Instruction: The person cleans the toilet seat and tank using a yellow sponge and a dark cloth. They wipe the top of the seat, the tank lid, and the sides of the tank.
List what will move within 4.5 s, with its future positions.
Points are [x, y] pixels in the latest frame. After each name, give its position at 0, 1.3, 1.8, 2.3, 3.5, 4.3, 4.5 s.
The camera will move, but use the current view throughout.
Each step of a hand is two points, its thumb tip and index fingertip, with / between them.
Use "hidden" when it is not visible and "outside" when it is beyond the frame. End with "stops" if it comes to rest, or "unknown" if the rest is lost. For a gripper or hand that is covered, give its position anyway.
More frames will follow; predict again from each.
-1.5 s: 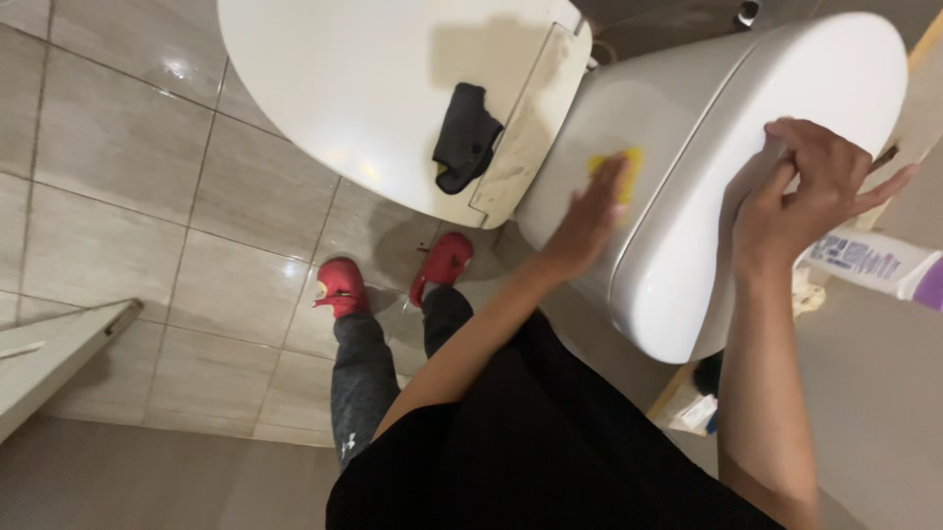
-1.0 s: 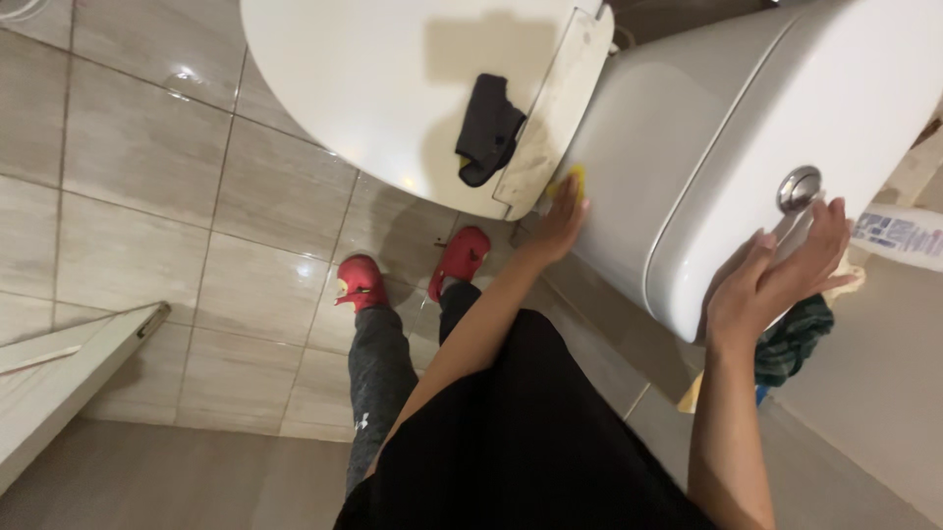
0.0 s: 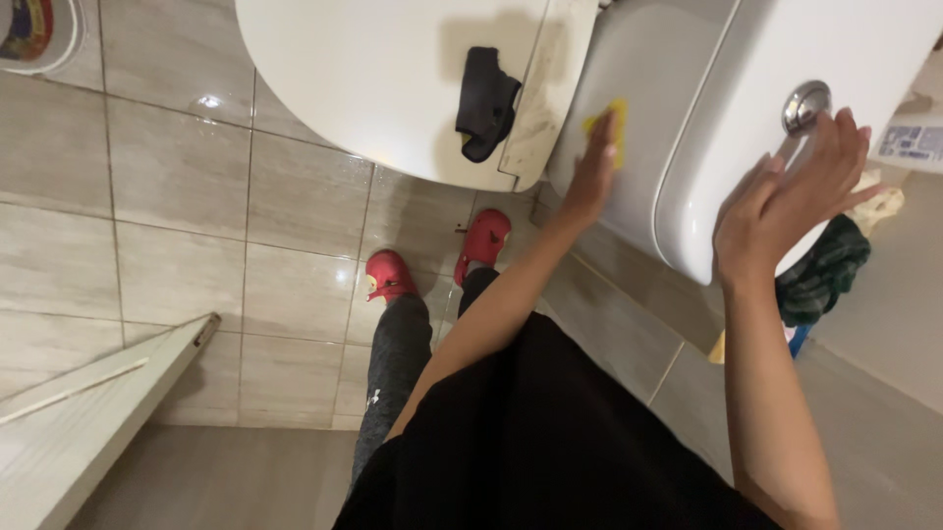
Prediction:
yellow sponge: [607, 132] [574, 156] [622, 151] [576, 164] [634, 199] [640, 172] [629, 178]
left hand: [609, 147]/[609, 109] [577, 162]/[575, 136] [620, 189]/[621, 142] [583, 179]/[577, 147] [631, 229]/[628, 174] [654, 195]/[643, 137] [635, 200]/[625, 146]
right hand: [773, 163]/[824, 113] [758, 179]/[753, 159] [738, 203]/[728, 192] [701, 244]/[714, 199] [699, 237]/[718, 194] [690, 234]/[713, 191] [691, 235]/[714, 193]

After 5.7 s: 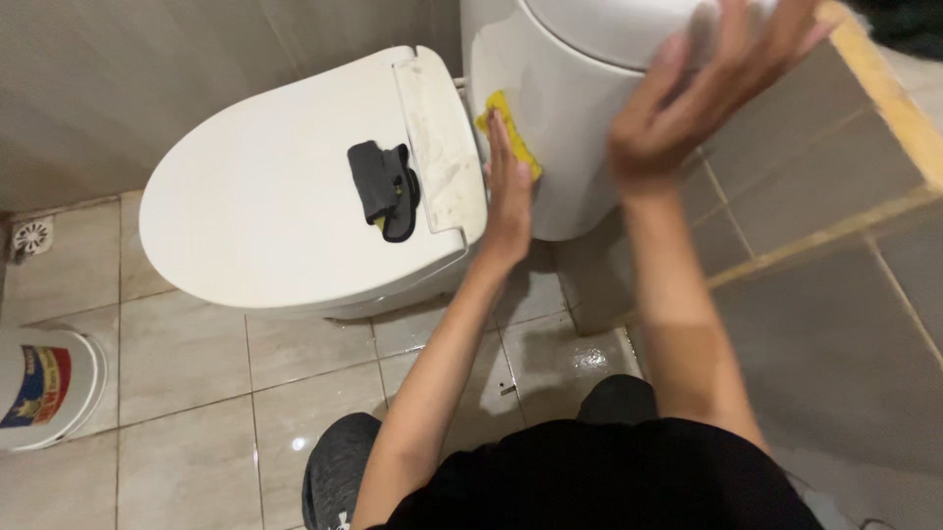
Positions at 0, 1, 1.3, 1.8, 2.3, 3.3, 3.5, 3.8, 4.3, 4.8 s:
yellow sponge: [508, 135] [577, 130] [602, 106] [649, 115] [586, 85] [547, 168] [545, 203] [559, 208] [540, 210] [576, 195]
left hand: [518, 163]/[492, 117] [565, 155]/[559, 101] [563, 131]/[564, 78] [574, 143]/[593, 104] [536, 120]/[539, 79] [510, 222]/[519, 166] [515, 239]/[517, 194] [538, 246]/[531, 205] [527, 237]/[511, 202] [541, 235]/[539, 195]
right hand: [672, 46]/outside [601, 156]/[594, 116] [584, 173]/[604, 110] [602, 161]/[650, 103] [563, 145]/[559, 87] [538, 211]/[534, 171] [537, 236]/[532, 202] [547, 244]/[557, 209] [536, 248]/[536, 214] [541, 226]/[569, 194]

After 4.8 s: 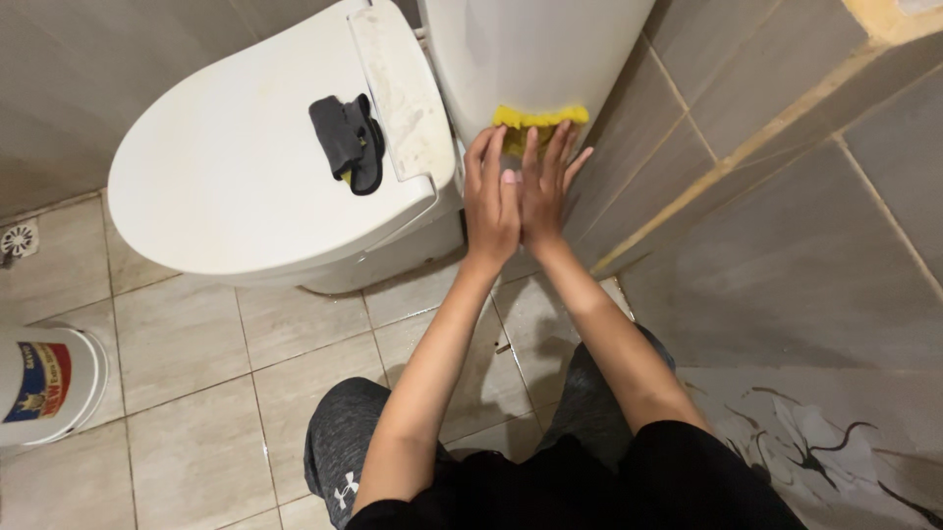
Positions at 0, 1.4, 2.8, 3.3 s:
yellow sponge: [539, 130] [620, 35] [599, 65] [567, 91]
left hand: [505, 171]/[499, 129] [557, 101]/[584, 44] [477, 119]/[464, 58] [385, 151]/[357, 108]
right hand: [511, 170]/[534, 132] [578, 94]/[642, 30] [548, 102]/[607, 55] [532, 124]/[565, 79]

